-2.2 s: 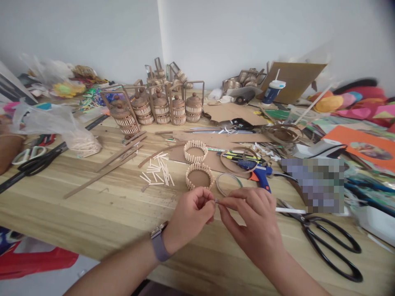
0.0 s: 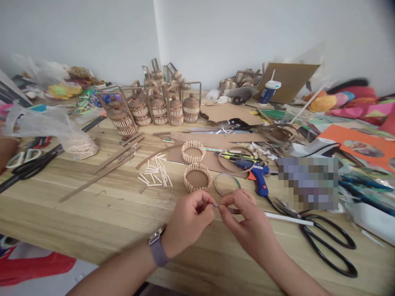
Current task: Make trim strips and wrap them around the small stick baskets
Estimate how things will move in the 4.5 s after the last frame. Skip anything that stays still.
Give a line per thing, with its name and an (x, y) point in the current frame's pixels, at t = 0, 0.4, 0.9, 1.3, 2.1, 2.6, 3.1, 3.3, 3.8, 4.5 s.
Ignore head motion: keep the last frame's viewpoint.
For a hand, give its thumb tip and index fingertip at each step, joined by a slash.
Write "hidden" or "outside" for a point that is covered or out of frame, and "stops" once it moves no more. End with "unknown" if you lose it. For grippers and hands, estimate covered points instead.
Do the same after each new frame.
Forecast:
brown adhesive trim strip: (267, 215) (270, 217) (271, 218) (274, 220) (274, 218) (273, 217) (270, 214) stops
right hand: (223, 203)/(222, 211) (225, 203)/(226, 211) (225, 203)/(225, 211) (224, 203)/(221, 202) (222, 201)/(220, 206) stops

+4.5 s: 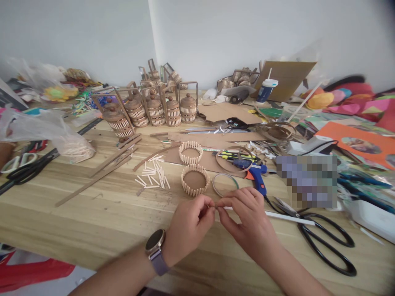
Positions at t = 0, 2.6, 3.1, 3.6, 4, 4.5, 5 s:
brown adhesive trim strip: (267, 214) (227, 207) (193, 187) (209, 185) (218, 200) (204, 177) (198, 183)
left hand: (211, 208)/(213, 214) (186, 180)/(179, 192) (177, 179)/(174, 190) (164, 180)/(160, 179) (194, 179)/(185, 167) (187, 173)/(177, 159) (185, 174)/(177, 159)

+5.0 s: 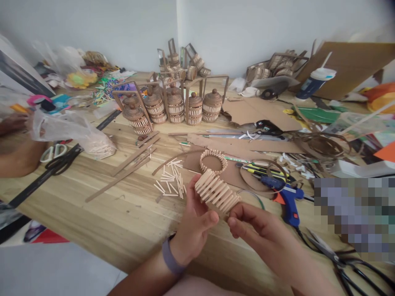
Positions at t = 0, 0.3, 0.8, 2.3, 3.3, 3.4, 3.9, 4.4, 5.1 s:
brown adhesive trim strip: (228, 217) (227, 218) (224, 217) (236, 217) (249, 216) (248, 215) (248, 217) (245, 221) (231, 210)
small round stick basket: (217, 194) (217, 194) (216, 193) (213, 192) (214, 193) (213, 193) (213, 193) (215, 191) (208, 187)
left hand: (218, 212)/(201, 176) (215, 208)/(201, 177) (210, 199)/(199, 178) (219, 209)/(193, 175) (203, 203)/(204, 178) (204, 203)/(205, 177) (203, 199)/(202, 175) (225, 213)/(195, 174) (209, 204)/(203, 180)
right hand: (227, 217)/(236, 234) (227, 218)/(236, 234) (226, 217)/(231, 231) (220, 210)/(226, 218) (231, 212)/(235, 222) (230, 212)/(233, 220) (231, 209)/(231, 218) (231, 211)/(231, 219) (243, 213)/(240, 208)

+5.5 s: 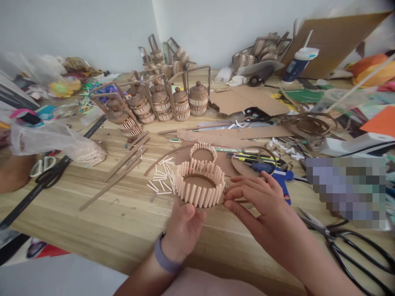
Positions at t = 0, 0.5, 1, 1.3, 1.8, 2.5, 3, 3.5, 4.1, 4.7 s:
brown adhesive trim strip: (221, 203) (238, 205) (216, 205) (234, 207) (201, 213) (218, 206) (216, 214) (216, 207) (193, 216) (216, 203)
small round stick basket: (199, 184) (203, 187) (201, 182) (200, 184) (195, 185) (194, 182) (202, 189) (203, 184) (195, 186) (191, 181)
left hand: (192, 200)/(197, 178) (193, 203)/(200, 172) (199, 198)/(179, 169) (211, 206)/(178, 173) (207, 207)/(174, 172) (202, 203)/(187, 171) (207, 215)/(196, 172) (199, 199)/(187, 169) (205, 211)/(174, 173) (192, 200)/(178, 169)
right hand: (227, 202)/(227, 205) (226, 202)/(226, 208) (222, 198)/(222, 206) (220, 203)/(217, 209) (223, 209)/(214, 210) (230, 204)/(230, 204) (227, 199)/(226, 204) (224, 200)/(224, 208) (226, 205)/(217, 211) (233, 202)/(235, 208)

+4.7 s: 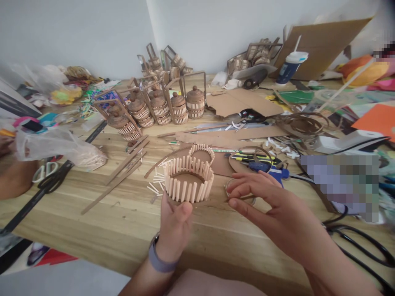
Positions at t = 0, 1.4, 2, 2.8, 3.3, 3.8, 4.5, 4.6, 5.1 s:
brown adhesive trim strip: (213, 201) (210, 204) (204, 196) (206, 215) (206, 226) (204, 240) (205, 242) (206, 241) (203, 235)
small round stick basket: (189, 180) (198, 182) (173, 179) (188, 192) (193, 196) (198, 203) stops
left hand: (190, 197)/(177, 170) (208, 201)/(192, 170) (174, 199)/(168, 167) (169, 210)/(190, 183) (169, 213)/(186, 181) (170, 227)/(191, 190) (182, 235)/(197, 202) (184, 233)/(198, 199) (183, 224)/(198, 192)
right hand: (229, 199)/(232, 205) (218, 197)/(219, 205) (232, 204)/(230, 177) (228, 195)/(230, 200) (226, 198)/(229, 204) (225, 203)/(229, 209) (229, 199)/(225, 209) (230, 198)/(224, 209) (230, 196)/(225, 210)

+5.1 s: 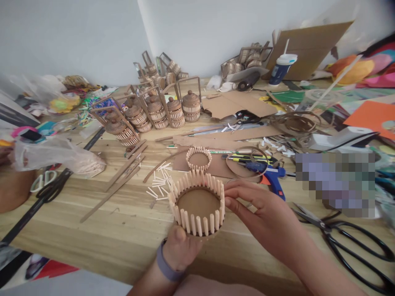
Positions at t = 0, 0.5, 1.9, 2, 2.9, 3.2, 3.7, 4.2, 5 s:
brown adhesive trim strip: (201, 238) (201, 234) (207, 227) (211, 235) (194, 232) (204, 223) (199, 173) (198, 170) (213, 178)
small round stick basket: (197, 205) (199, 203) (205, 196) (209, 202) (192, 208) (202, 202) (198, 157) (196, 156) (206, 163)
cardboard ring with green lining: (241, 197) (241, 197) (241, 197) (241, 197) (237, 192) (239, 185) (239, 191) (235, 194) (273, 181)
right hand: (225, 197)/(221, 211) (224, 195)/(223, 210) (209, 228)/(205, 176) (212, 244)/(202, 179) (237, 204)/(237, 202) (239, 198)/(239, 201) (242, 201)/(239, 207) (241, 205)/(239, 213) (269, 192)/(269, 198)

